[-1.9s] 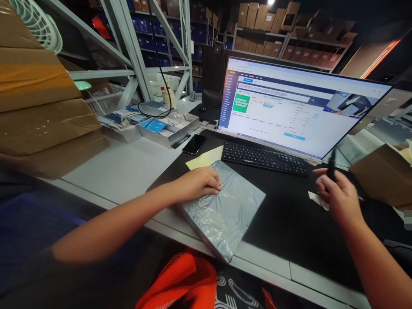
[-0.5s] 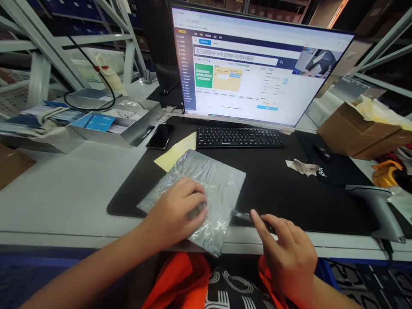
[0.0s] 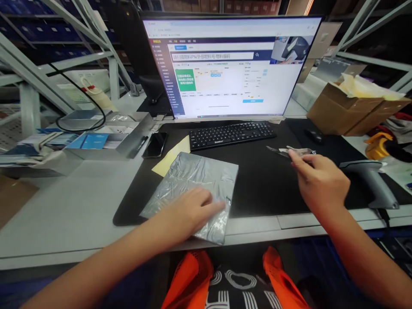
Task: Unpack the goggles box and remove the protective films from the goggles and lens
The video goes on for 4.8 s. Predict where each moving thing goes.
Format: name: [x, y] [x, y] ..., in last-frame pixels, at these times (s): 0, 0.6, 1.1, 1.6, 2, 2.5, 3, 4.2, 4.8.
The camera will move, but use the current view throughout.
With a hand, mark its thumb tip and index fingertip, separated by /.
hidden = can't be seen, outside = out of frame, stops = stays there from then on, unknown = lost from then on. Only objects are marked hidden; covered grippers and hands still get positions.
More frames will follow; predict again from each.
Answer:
gray plastic mailer bag: [195, 194] [199, 192] [199, 192] [203, 197] [202, 193] stops
black utility knife: [288, 153] [266, 195] [265, 193] [257, 195] [249, 205] [257, 179] [264, 171] [267, 176] [262, 173]
left hand: [211, 210]/[221, 207] [223, 203]/[225, 202] [228, 235]/[221, 207] [228, 254]/[208, 217] [228, 264]/[209, 219] [234, 261]/[210, 222] [232, 256]/[212, 221] [223, 200]/[226, 195] [223, 198]/[224, 196]
right hand: [296, 170]/[283, 158] [280, 200]/[268, 187] [281, 198]/[269, 184] [283, 197]/[265, 185] [269, 202]/[249, 194] [275, 177]/[258, 174] [254, 182]/[249, 187] [265, 177]/[253, 179] [264, 169]/[252, 169]

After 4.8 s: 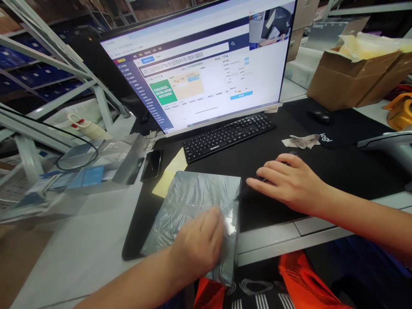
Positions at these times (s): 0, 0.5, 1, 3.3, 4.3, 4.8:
gray plastic mailer bag: [196, 221] [199, 219] [199, 215] [196, 246] [176, 305] [175, 301]
black utility knife: [265, 180] [265, 178] [264, 177] [288, 167] [260, 171] [262, 280]
left hand: [223, 226]/[225, 221] [217, 205]/[218, 201] [216, 195]/[218, 199] [215, 239]/[216, 224] outside/[212, 294] outside/[213, 296]
right hand: [265, 178]/[251, 180] [271, 171]/[258, 173] [268, 175]/[255, 177] [229, 232]/[231, 237] [270, 180]/[264, 179] [263, 282]/[251, 288]

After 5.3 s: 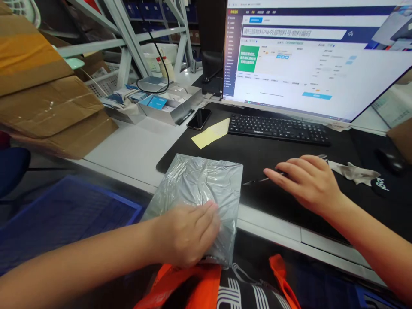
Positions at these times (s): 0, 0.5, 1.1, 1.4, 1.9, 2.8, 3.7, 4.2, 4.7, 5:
gray plastic mailer bag: [198, 204] [203, 199] [208, 193] [210, 188] [211, 183] [215, 179] [223, 171] [219, 169] [207, 175] [202, 171]
silver goggles box: hidden hidden [219, 223] [221, 223] [218, 216] [226, 213] [233, 205] [227, 199] [221, 203] [213, 198]
black utility knife: [274, 177] [269, 184] [277, 192] [282, 190] [279, 172] [285, 159] [278, 144] [280, 154] [294, 162] [294, 162]
right hand: [280, 180]/[266, 178] [270, 185]/[258, 182] [282, 193]/[267, 189] [274, 194]/[264, 190] [283, 166]/[269, 166] [283, 161]/[272, 161] [262, 157]/[256, 159] [288, 155]/[281, 152] [239, 162]/[230, 162] [245, 153]/[238, 158]

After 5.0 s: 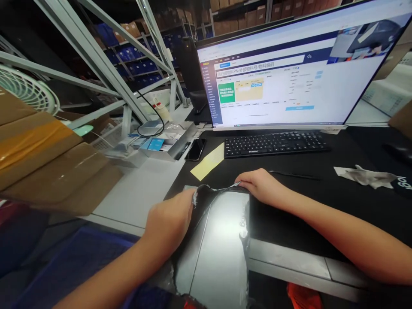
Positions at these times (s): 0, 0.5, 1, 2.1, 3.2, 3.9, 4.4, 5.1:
gray plastic mailer bag: [200, 215] [208, 206] [199, 208] [184, 210] [220, 208] [215, 204] [213, 203] [206, 198]
silver goggles box: [216, 245] [221, 241] [223, 236] [209, 209] [227, 188] [231, 188] [229, 184] [226, 188]
black utility knife: [296, 176] [296, 176] [296, 176] [296, 176] [294, 175] [275, 194] [267, 187] [268, 195]
left hand: [186, 196]/[190, 198] [210, 216]/[199, 190] [169, 234]/[175, 225] [183, 225]/[173, 206] [226, 199]/[222, 206] [232, 195]/[229, 202] [231, 193]/[228, 203] [221, 190]/[217, 203]
right hand: [242, 183]/[235, 189] [243, 177]/[240, 183] [244, 185]/[238, 181] [228, 245]/[213, 249] [297, 171]/[296, 164] [291, 190]/[280, 182] [280, 187]/[265, 186] [286, 187]/[272, 180]

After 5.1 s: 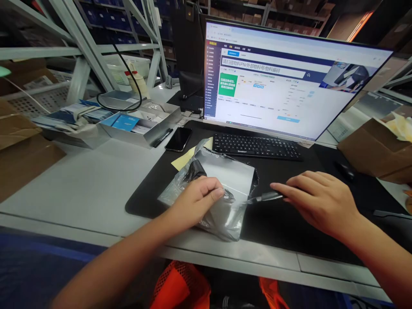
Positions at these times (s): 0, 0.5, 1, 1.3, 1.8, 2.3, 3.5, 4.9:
gray plastic mailer bag: [203, 197] [198, 185] [194, 187] [194, 193] [184, 195] [182, 196] [190, 200] [177, 200]
silver goggles box: [222, 187] [224, 187] [222, 188] [222, 195] [216, 195] [216, 198] [210, 196] [215, 197]
black utility knife: [267, 197] [299, 174] [305, 179] stops
left hand: [223, 189]/[215, 203] [222, 243]/[215, 221] [222, 235]/[206, 233] [209, 223]/[198, 235] [181, 225]/[182, 227] [196, 247]/[201, 247] [165, 240]/[174, 241] [205, 269]/[206, 255]
right hand: [286, 190]/[273, 183] [303, 173]/[300, 171] [229, 257]/[230, 231] [242, 244]/[245, 248] [257, 252]/[258, 250] [234, 246]/[234, 247] [250, 251]/[251, 259] [209, 239]/[242, 210]

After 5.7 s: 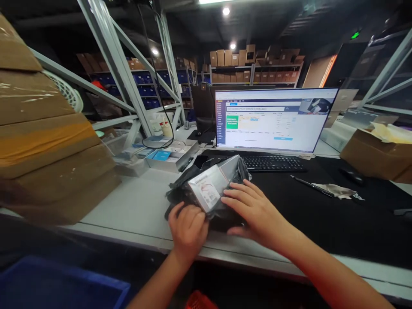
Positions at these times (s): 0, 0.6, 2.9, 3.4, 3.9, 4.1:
gray plastic mailer bag: [206, 202] [201, 194] [195, 193] [172, 174] [139, 174] [138, 170]
silver goggles box: [218, 185] [205, 172] hidden hidden hidden [221, 188]
left hand: [205, 213]/[207, 219] [196, 200]/[166, 169] [191, 217]/[175, 179] [150, 184]/[150, 181] [141, 202]/[136, 186] [154, 198]/[142, 177]
right hand: [226, 227]/[220, 201] [214, 184]/[210, 189] unknown

